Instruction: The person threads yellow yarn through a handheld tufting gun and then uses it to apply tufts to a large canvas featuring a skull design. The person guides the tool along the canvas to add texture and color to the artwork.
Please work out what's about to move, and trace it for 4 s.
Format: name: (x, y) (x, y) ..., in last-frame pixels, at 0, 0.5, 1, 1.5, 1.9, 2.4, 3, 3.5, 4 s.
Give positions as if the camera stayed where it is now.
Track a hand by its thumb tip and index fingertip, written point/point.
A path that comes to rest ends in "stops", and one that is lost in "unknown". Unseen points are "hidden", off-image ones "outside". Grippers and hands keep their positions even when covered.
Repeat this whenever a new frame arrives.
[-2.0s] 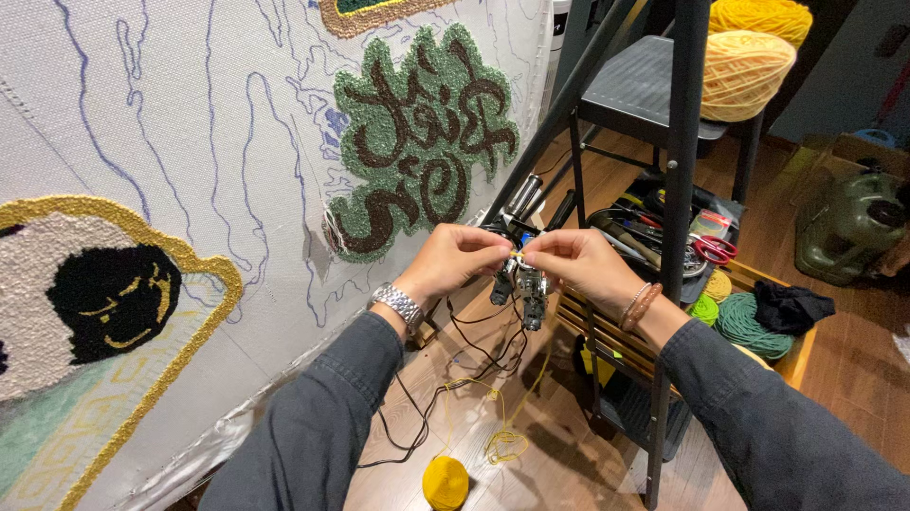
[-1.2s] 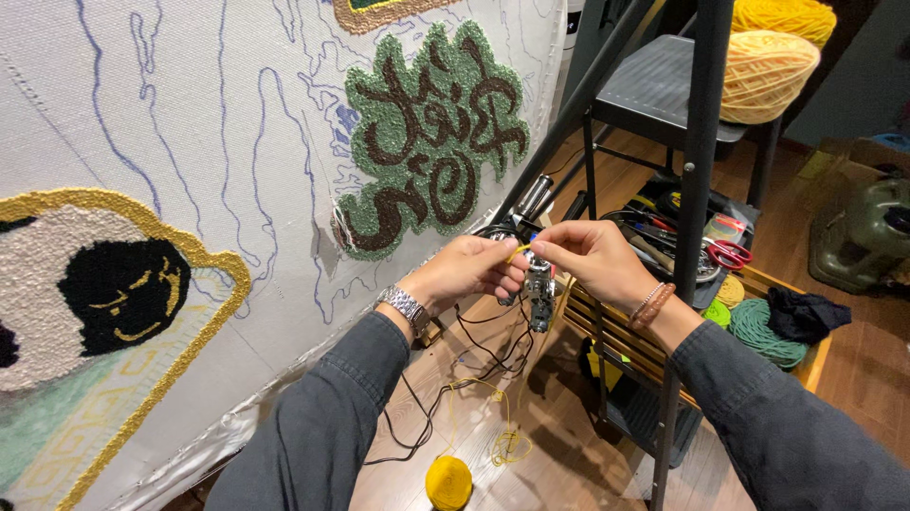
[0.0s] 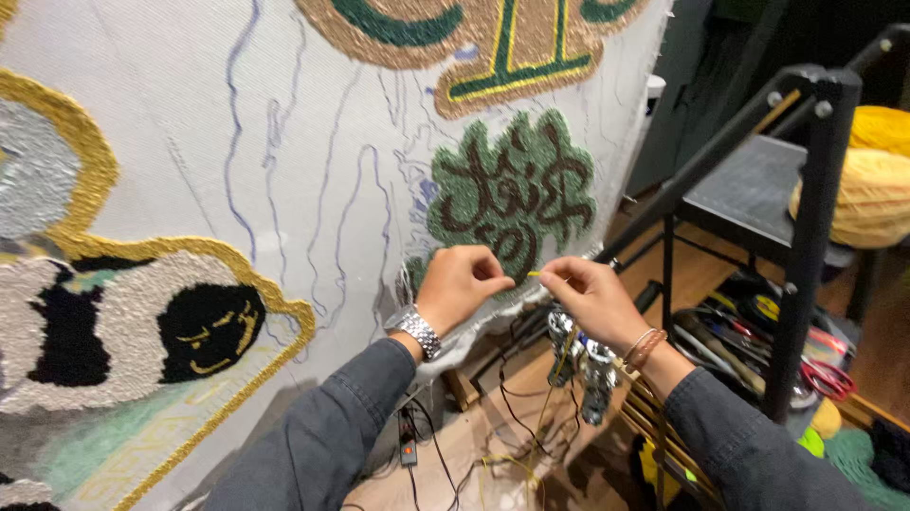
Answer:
strand of yellow yarn: (535, 275) (544, 254) (586, 269) (630, 351) (608, 381) (605, 379) (602, 378) (604, 362) (596, 353)
wire threader with red and white tassel: (405, 281) (410, 287) (481, 349) (553, 411) hidden hidden hidden hidden hidden
left hand: (511, 280)/(495, 279) (405, 218)/(389, 223) (412, 203)/(407, 205) (573, 338)/(563, 340) (568, 366)/(576, 364) (587, 381)/(580, 375) (600, 375)/(596, 372) (585, 361)/(572, 354) (595, 356)/(584, 343)
right hand: (545, 279)/(539, 279) (552, 259)/(549, 262) (596, 275)/(589, 276) (636, 353)/(635, 356) (616, 383)/(613, 386) (608, 382)/(603, 382) (609, 382)/(602, 373) (613, 358)/(607, 353) (605, 357)/(598, 357)

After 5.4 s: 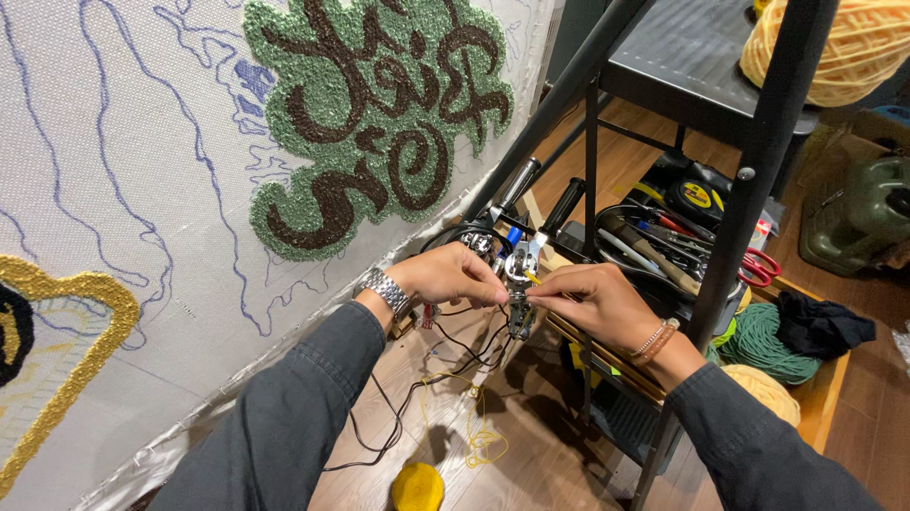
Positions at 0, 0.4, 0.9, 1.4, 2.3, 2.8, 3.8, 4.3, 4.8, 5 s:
strand of yellow yarn: (530, 282) (529, 279) (531, 292) (543, 296) (539, 281) (520, 279) (514, 327) (526, 290) (515, 292) (512, 293)
wire threader with red and white tassel: (427, 315) (434, 333) (478, 264) (521, 194) (513, 194) (515, 211) hidden hidden hidden hidden
left hand: (502, 299)/(503, 300) (504, 298)/(506, 307) (502, 307)/(503, 302) (530, 247)/(532, 243) (521, 227)/(524, 221) (520, 243)/(517, 243) (510, 305)/(515, 312) (505, 308)/(509, 299) (508, 305)/(503, 287) (508, 308)/(502, 289)
right hand: (539, 304)/(531, 293) (536, 308)/(528, 293) (537, 313)/(537, 313) (546, 268)/(539, 274) (541, 266)/(540, 254) (528, 285)/(526, 285) (518, 328)/(511, 333) (536, 300)/(530, 292) (526, 297)/(514, 301) (524, 297)/(512, 302)

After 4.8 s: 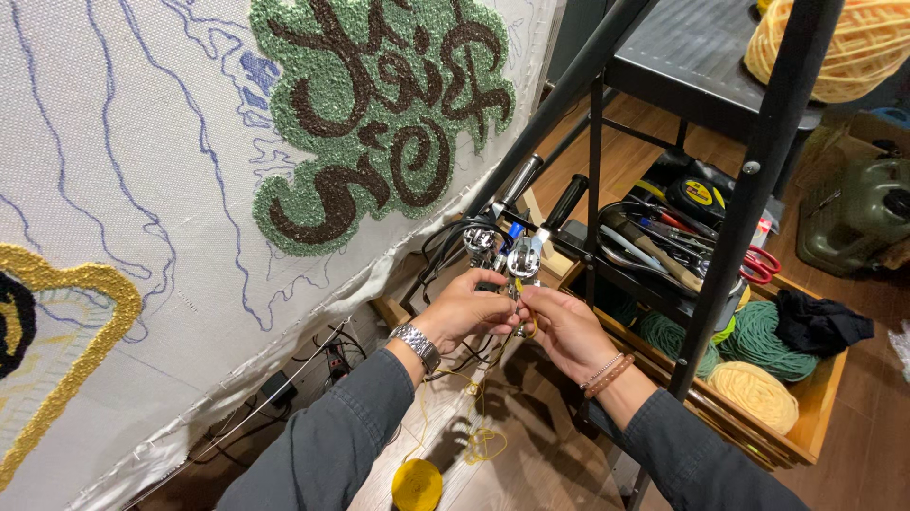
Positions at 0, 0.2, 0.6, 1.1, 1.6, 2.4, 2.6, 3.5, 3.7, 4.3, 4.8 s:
strand of yellow yarn: (518, 288) (515, 289) (511, 288) (510, 294) (513, 289) (509, 283) (511, 280) (525, 266) stops
wire threader with red and white tassel: hidden hidden hidden hidden hidden hidden (528, 217) hidden hidden (548, 183) (527, 185)
left hand: (511, 301)/(505, 283) (510, 304)/(505, 285) (509, 292)/(516, 281) (506, 286)/(510, 287) (508, 283)/(512, 284) (513, 242)/(508, 245) (528, 239)/(516, 237) (526, 208)/(528, 209) (526, 199)/(531, 198) (531, 235)/(532, 226) (516, 232)/(514, 231)
right hand: (529, 293)/(517, 297) (527, 293)/(515, 298) (521, 296)/(509, 297) (519, 299)/(510, 293) (527, 286)/(514, 287) (523, 277)/(519, 278) (524, 277)/(519, 274) (526, 267)/(532, 252) (524, 245)/(524, 247) (539, 219)/(535, 222) (529, 257)/(531, 252)

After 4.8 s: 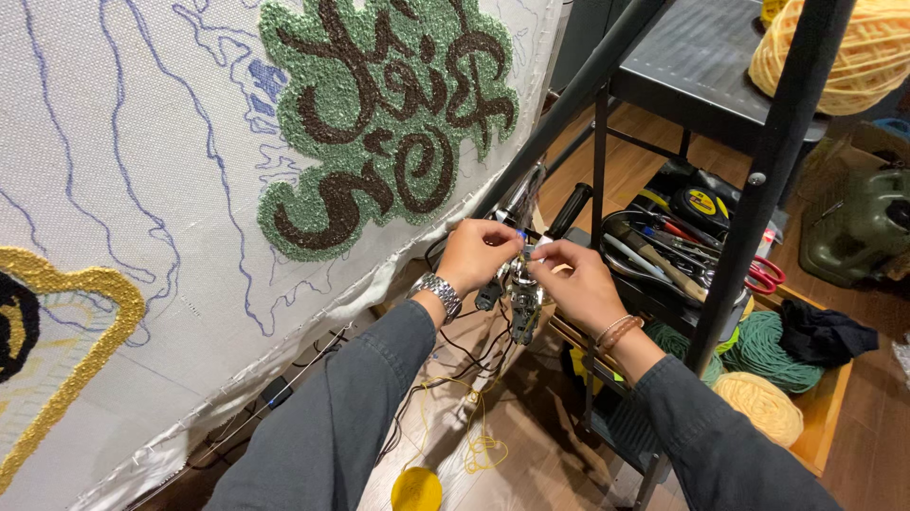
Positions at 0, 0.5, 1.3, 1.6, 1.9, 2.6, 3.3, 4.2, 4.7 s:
wire threader with red and white tassel: (530, 194) (506, 216) (431, 268) (396, 292) (357, 319) (277, 277) (255, 266) stops
left hand: (519, 242)/(517, 240) (505, 254)/(504, 255) (438, 259)/(445, 257) (360, 256)/(369, 251) (279, 227)/(293, 224) (227, 221)/(232, 209) (310, 235)/(317, 230) (447, 281)/(449, 282) (434, 284)/(436, 288)
right hand: (532, 267)/(534, 261) (515, 266)/(522, 260) (491, 271)/(491, 247) (374, 271)/(374, 257) (299, 243)/(302, 230) (238, 139)/(249, 127) (388, 183)/(396, 165) (564, 253)/(564, 259) (569, 249)/(571, 261)

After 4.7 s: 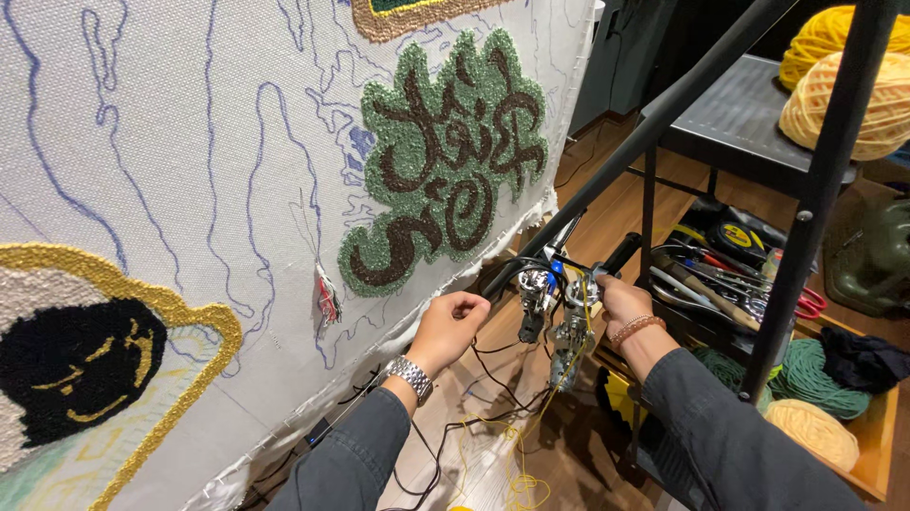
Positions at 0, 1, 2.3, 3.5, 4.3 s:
tufting gun with pink handle: (574, 324) (577, 338) (670, 487) (415, 448) (355, 391)
strand of yellow yarn: (580, 284) (582, 298) outside (214, 433) outside
left hand: (485, 307)/(485, 310) (487, 318)/(486, 321) (598, 370)/(642, 302) (276, 391)/(267, 395) (305, 404)/(272, 382)
right hand: (598, 274)/(600, 285) (602, 281)/(597, 292) (683, 376)/(679, 390) (566, 419)/(521, 345) (469, 424)/(479, 419)

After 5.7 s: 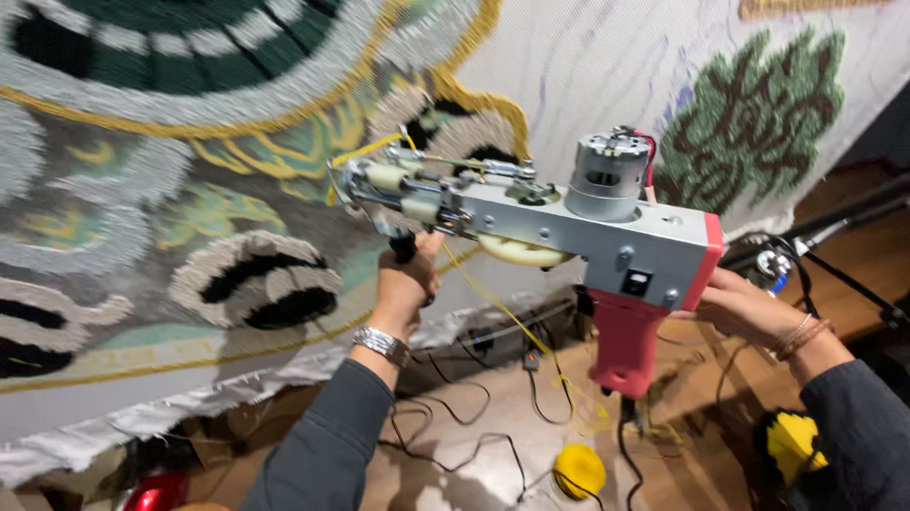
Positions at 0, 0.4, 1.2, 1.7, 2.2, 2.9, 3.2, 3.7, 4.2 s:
tufting gun with pink handle: (555, 227) (505, 216) (486, 202) (465, 176) (450, 184) (448, 184) (435, 178) (365, 178) (321, 182)
strand of yellow yarn: (370, 148) (322, 147) (329, 159) (299, 133) (305, 136) (313, 137) (285, 138) (205, 144) (166, 138)
left hand: (437, 234)/(440, 252) (383, 228)/(394, 237) (368, 224)/(378, 242) (342, 199)/(348, 194) (339, 212)/(351, 225) (343, 225)/(343, 238) (329, 230)/(332, 242) (261, 225)/(277, 239) (215, 230)/(234, 241)
right hand: (687, 293)/(667, 272) (601, 273)/(546, 274) (586, 225)/(540, 255) (558, 206)/(508, 241) (556, 214)/(515, 238) (550, 220)/(504, 254) (533, 205)/(493, 237) (458, 194)/(423, 247) (415, 206)/(382, 259)

